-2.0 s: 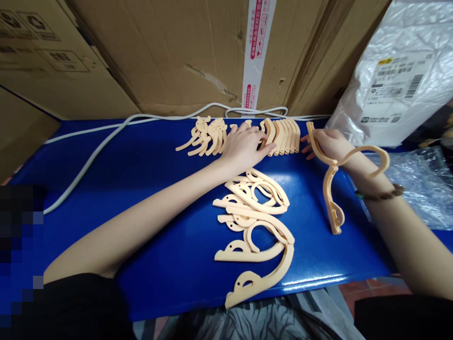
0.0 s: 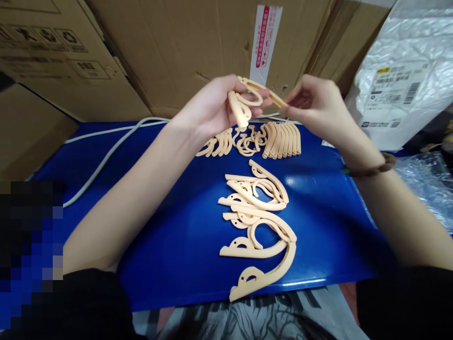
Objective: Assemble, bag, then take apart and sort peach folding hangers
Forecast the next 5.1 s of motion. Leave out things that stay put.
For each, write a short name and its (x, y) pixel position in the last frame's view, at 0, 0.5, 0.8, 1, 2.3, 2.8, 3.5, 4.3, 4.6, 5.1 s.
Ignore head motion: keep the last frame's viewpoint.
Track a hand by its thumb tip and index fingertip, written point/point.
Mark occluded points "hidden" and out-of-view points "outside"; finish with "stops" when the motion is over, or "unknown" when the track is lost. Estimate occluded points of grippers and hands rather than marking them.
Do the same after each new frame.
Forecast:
peach folding hanger: (251, 94) (252, 104) (243, 117) (248, 113) (287, 90) (257, 119) hidden hidden hidden hidden
curved peach hanger arm: hidden hidden (287, 116) (285, 127) hidden hidden hidden hidden hidden hidden
curved peach hanger arm: hidden hidden hidden hidden hidden hidden (305, 109) (296, 137) stops
peach hanger end clip: hidden hidden hidden hidden hidden hidden (228, 120) (240, 87) (212, 123) (215, 127)
left hand: (247, 90)/(262, 89) (261, 118)/(258, 118) (265, 101)/(252, 119) unknown
right hand: (284, 108)/(290, 102) (269, 107)/(266, 116) (286, 118)/(286, 124) (279, 124)/(283, 128) (291, 79)/(301, 68) (268, 111)/(263, 117) (299, 107)/(299, 110) (287, 156)/(280, 155) (265, 176)/(268, 172) (266, 171)/(262, 165)

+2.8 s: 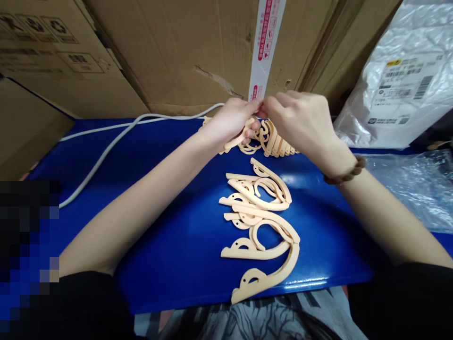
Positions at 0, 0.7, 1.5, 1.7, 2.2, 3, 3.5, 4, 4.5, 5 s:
peach folding hanger: (266, 183) (266, 183) (266, 183) (266, 183) (265, 185) (261, 181) (255, 183) (282, 137) (290, 149) (321, 138)
curved peach hanger arm: hidden (309, 104) (299, 134) (300, 134) (300, 134) (300, 134) (300, 134) hidden hidden hidden
peach hanger end clip: hidden (228, 116) (241, 81) (212, 120) (215, 124) hidden hidden hidden hidden hidden
peach hanger end clip: hidden hidden hidden hidden hidden hidden hidden hidden (232, 135) (203, 140)
left hand: (261, 94)/(265, 114) (239, 120)/(236, 114) (243, 88)/(240, 97) (214, 127)/(208, 130) (221, 126)/(208, 128) (210, 132)/(197, 135) (240, 163)/(233, 154) unknown
right hand: (271, 106)/(265, 113) (303, 102)/(302, 105) (290, 154)/(283, 153) (267, 175)/(270, 171) (268, 170)/(263, 164) (264, 169)/(263, 157) (248, 180)/(255, 173) (268, 92)/(286, 113) (258, 91)/(264, 106) (303, 67)/(288, 72)

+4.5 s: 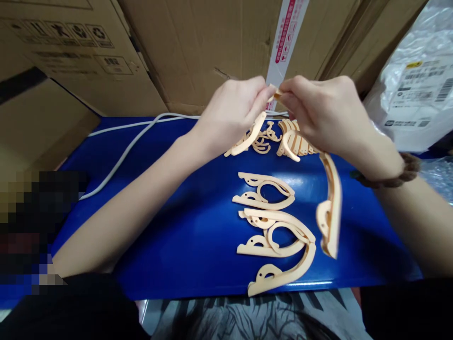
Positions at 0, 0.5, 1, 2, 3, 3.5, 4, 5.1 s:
peach folding hanger: (315, 146) (340, 138) (256, 91) (251, 134) (268, 94) (305, 100) (280, 97) hidden
peach hanger end clip: (251, 134) (219, 139) hidden hidden hidden hidden hidden hidden
left hand: (275, 84)/(266, 107) (241, 108)/(237, 102) (265, 102)/(269, 99) (276, 111)/(258, 133) (262, 92)/(255, 116) (267, 109)/(261, 123) (274, 116)/(278, 111) (270, 144)/(270, 127)
right hand: (281, 93)/(285, 107) (321, 70)/(307, 74) (297, 97)/(301, 81) (300, 122)/(315, 126) (285, 102)/(278, 107) (320, 75)/(315, 77) (293, 101)/(291, 99) (315, 145)/(310, 145)

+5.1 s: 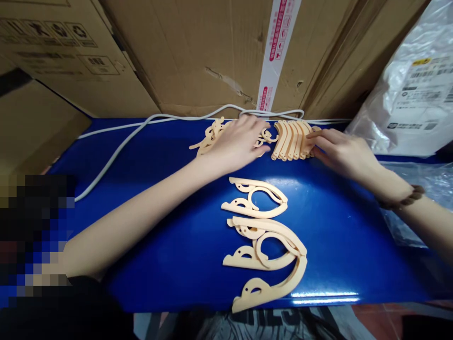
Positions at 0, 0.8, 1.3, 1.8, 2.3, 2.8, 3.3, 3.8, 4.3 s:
peach folding hanger: (258, 198) (258, 198) (258, 198) (258, 198) (254, 196) (289, 135) (296, 141) (307, 154) (309, 107)
peach hanger end clip: hidden hidden hidden hidden hidden (267, 92) (271, 117) (247, 134) hidden
left hand: (264, 147)/(265, 129) (279, 159)/(284, 143) (285, 160)/(283, 144) (286, 158)/(283, 141) (276, 134)/(277, 132) (259, 94)/(257, 109) (268, 90)/(266, 109) (249, 119)/(243, 129) (253, 95)/(254, 124)
right hand: (312, 148)/(308, 148) (315, 147)/(316, 152) (314, 150)/(307, 151) (312, 145)/(307, 144) (254, 183)/(258, 181) (280, 90)/(289, 111) (286, 103)/(284, 103) (280, 128)/(285, 142) (349, 58)/(348, 56)

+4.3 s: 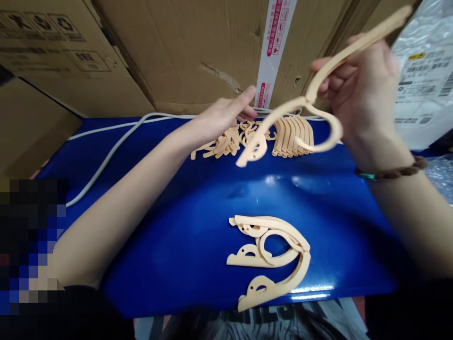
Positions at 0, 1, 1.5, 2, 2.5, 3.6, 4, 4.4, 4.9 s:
peach folding hanger: (309, 102) (274, 95) (255, 124) (252, 112) (248, 121) (323, 112) (318, 106) (265, 73) (276, 105)
curved peach hanger arm: hidden hidden (320, 124) (312, 129) (316, 140) (316, 140) hidden hidden hidden
peach hanger hook: hidden hidden hidden hidden hidden (267, 97) (256, 124) hidden hidden
left hand: (253, 91)/(253, 121) (272, 137)/(289, 129) (253, 141)/(267, 127) (268, 88)/(251, 113) (254, 90)/(246, 107) (264, 107)/(264, 110) (261, 105)/(260, 115) (241, 66)/(261, 83) (270, 94)/(273, 116)
right hand: (349, 51)/(349, 49) (301, 90)/(291, 85) (315, 112)/(314, 120) (309, 118)/(310, 123) (276, 124)/(272, 122) (308, 70)/(298, 94) (350, 47)/(348, 48) (304, 81)/(304, 80) (280, 99)/(285, 114)

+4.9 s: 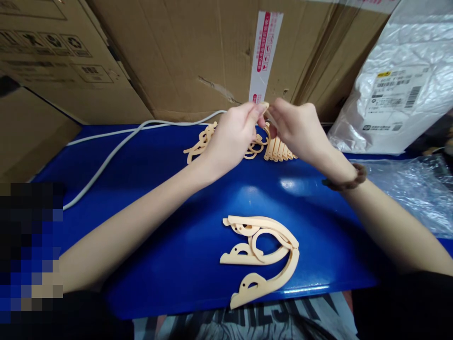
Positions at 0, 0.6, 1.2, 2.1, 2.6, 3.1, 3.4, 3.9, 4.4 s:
peach folding hanger: (260, 240) (260, 240) (262, 234) (261, 235) (261, 236) (305, 169) (307, 149) (348, 139) (285, 99)
curved peach hanger arm: hidden (322, 129) (303, 141) stops
peach hanger end clip: hidden hidden hidden hidden hidden hidden (253, 141) (226, 128) hidden
left hand: (258, 104)/(261, 123) (231, 135)/(229, 128) (244, 215)/(235, 214) (249, 212)/(244, 202) (252, 220)/(250, 211) (271, 137)/(271, 141) (262, 93)/(255, 121) (232, 107)/(230, 113) (243, 91)/(250, 121)
right hand: (267, 108)/(272, 122) (322, 131)/(318, 129) (311, 148)/(299, 143) (304, 142)/(299, 138) (305, 138)/(297, 134) (266, 142)/(262, 134) (274, 97)/(274, 95) (286, 88)/(283, 105) (338, 66)/(342, 61)

